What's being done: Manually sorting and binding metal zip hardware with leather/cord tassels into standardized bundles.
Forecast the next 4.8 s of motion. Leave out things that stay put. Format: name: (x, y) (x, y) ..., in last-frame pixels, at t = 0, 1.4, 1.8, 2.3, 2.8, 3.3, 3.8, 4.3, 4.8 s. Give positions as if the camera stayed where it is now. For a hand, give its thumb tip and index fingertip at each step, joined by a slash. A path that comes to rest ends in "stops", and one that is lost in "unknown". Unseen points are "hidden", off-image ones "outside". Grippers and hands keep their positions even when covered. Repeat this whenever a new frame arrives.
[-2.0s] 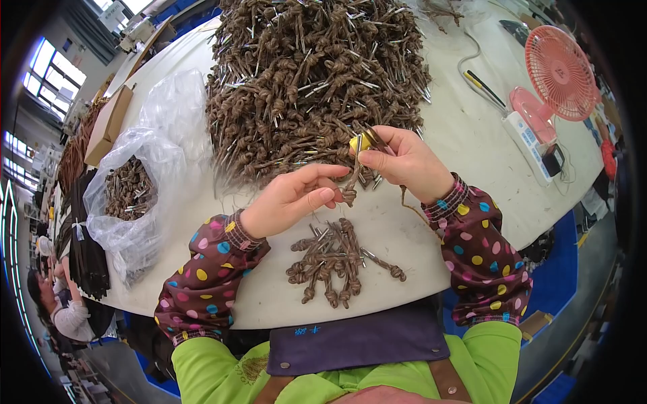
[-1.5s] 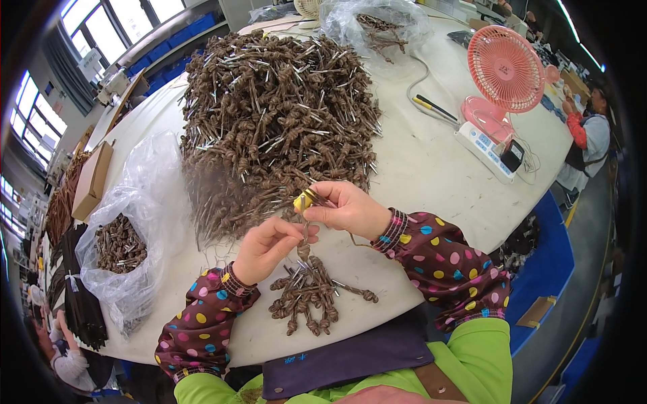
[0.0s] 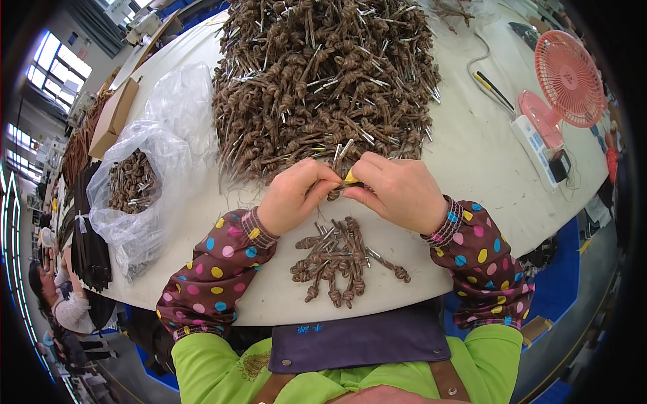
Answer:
small thread snips: (350, 185) (366, 175) (360, 207) (369, 167) (371, 166) (367, 165) (367, 161) (366, 165) (361, 163)
knotted brown cord with metal tips: (335, 190) (344, 213) hidden hidden hidden hidden hidden hidden hidden
knotted brown cord with metal tips: hidden hidden (320, 182) (333, 172) (343, 172) (342, 175) (345, 177) (343, 177) (339, 178)
left hand: (331, 184)/(332, 178) (315, 199)/(318, 183) (275, 216)/(292, 206) (322, 182)/(321, 163) (323, 165)/(317, 137) (307, 161)/(312, 153) (302, 160)/(309, 148) (302, 160)/(310, 149) (311, 166)/(314, 161)
right hand: (350, 193)/(365, 180) (347, 192)/(349, 186) (354, 222)/(358, 202) (354, 174)/(357, 168) (352, 175)/(351, 163) (350, 180)/(346, 170) (352, 175)/(348, 171) (349, 181)/(345, 174) (349, 182)/(344, 180)

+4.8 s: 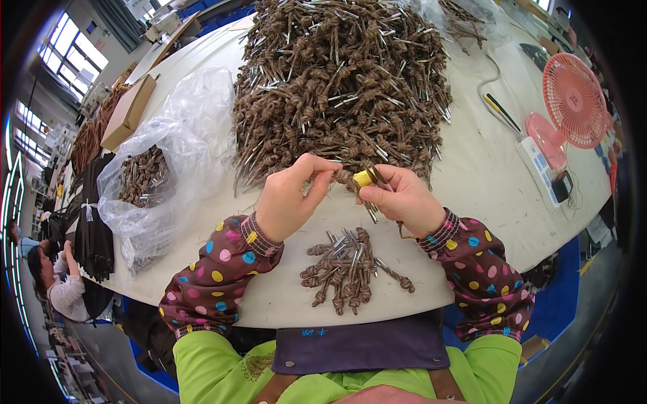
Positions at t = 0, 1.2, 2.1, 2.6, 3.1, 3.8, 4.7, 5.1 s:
small thread snips: (375, 176) (384, 179) (388, 166) (382, 175) (378, 177) (372, 185) (374, 190) (372, 192)
knotted brown cord with metal tips: (355, 189) (358, 195) (371, 192) (365, 200) (359, 202) (344, 208) (350, 211) (349, 214)
left hand: (328, 176)/(332, 171) (334, 180)/(333, 175) (350, 172)/(345, 169) (353, 176)/(345, 171) (353, 176)/(344, 172) (335, 178)/(332, 174) (337, 184)/(340, 182) (343, 190)/(341, 186)
right hand: (363, 193)/(358, 191) (362, 194)/(374, 167) (372, 182)/(375, 176) (370, 185)/(371, 185) (365, 193)/(368, 183) (363, 191)/(373, 179) (365, 196)/(375, 189) (365, 198)/(374, 192)

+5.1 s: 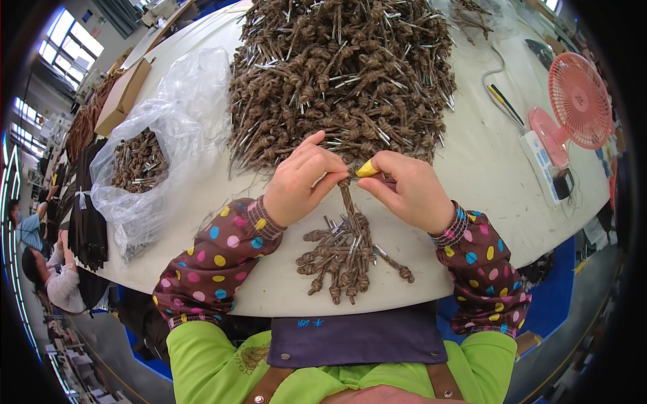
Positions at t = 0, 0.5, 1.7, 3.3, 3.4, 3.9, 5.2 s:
small thread snips: (372, 177) (357, 180) (391, 160) (414, 145) (413, 144) (415, 144) hidden
knotted brown cord with metal tips: hidden hidden (366, 167) (387, 168) (385, 168) (386, 169) hidden
left hand: (341, 174)/(339, 170) (324, 158)/(322, 156) (345, 167)/(349, 154) (363, 172)/(358, 170) (362, 172)/(357, 170) (361, 172)/(357, 169) (158, 366)/(170, 350)
right hand: (364, 183)/(374, 177) (355, 182)/(350, 169) (373, 163)/(375, 163) (400, 151)/(399, 151) (399, 151)/(399, 152) (401, 152)/(400, 152) (385, 152)/(386, 150)

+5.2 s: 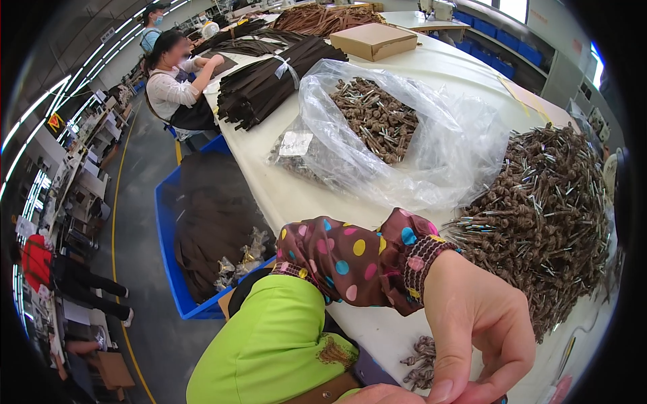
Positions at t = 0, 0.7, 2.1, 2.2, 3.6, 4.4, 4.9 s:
left hand: (429, 403)/(465, 399) (411, 400)/(457, 386) (286, 45)/(257, 53) (291, 43)/(261, 51) (355, 395)/outside (271, 61)/(245, 52) (417, 293)/(500, 293)

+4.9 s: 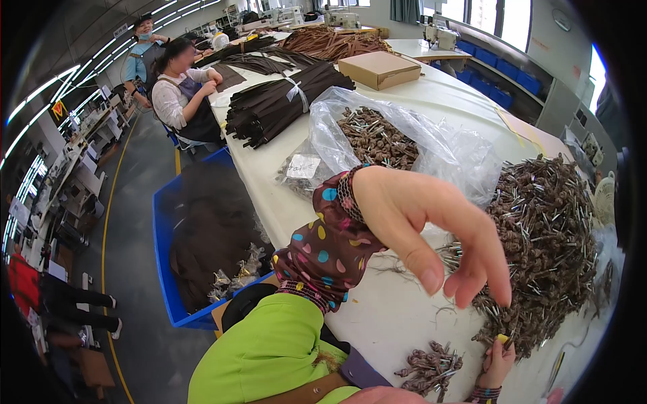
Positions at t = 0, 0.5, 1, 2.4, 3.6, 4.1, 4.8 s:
large clear plastic bag of cords: (404, 146) (404, 146) (404, 146) (409, 165) (434, 134) stops
small labeled bag of metal hardware: (305, 173) (305, 173) (305, 173) (305, 173) (368, 132) stops
left hand: (420, 295)/(486, 296) (354, 368)/outside (359, 356)/(398, 389) (355, 132)/(349, 121) (401, 161)/(400, 137) (328, 110)/(326, 90) (307, 103)/(298, 78)

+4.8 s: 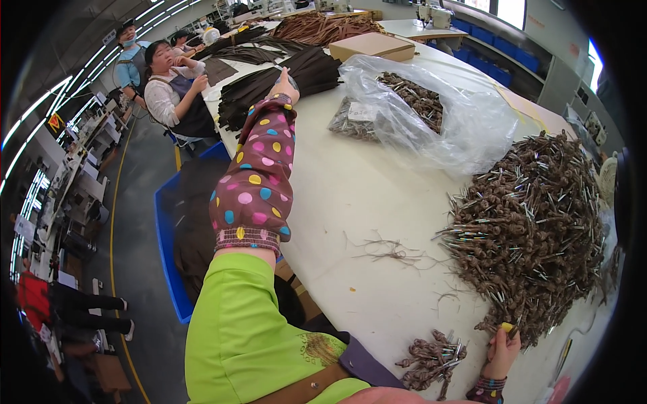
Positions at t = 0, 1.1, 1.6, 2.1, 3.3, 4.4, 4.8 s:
small thread snips: (513, 332) (512, 331) (513, 332) (513, 339) (518, 346) (515, 336) (514, 336)
left hand: (293, 90)/(282, 67) (293, 94)/(269, 76) (285, 96)/(261, 82) (319, 84)/(315, 76) (285, 71)/(289, 74) (338, 137)/(334, 120) (335, 137)/(329, 121)
right hand: (502, 328)/(502, 327) (502, 327)/(502, 325) (502, 328)/(502, 327) (503, 334)/(503, 332) (511, 340)/(511, 339) (505, 332)/(506, 329) (502, 331)/(503, 328)

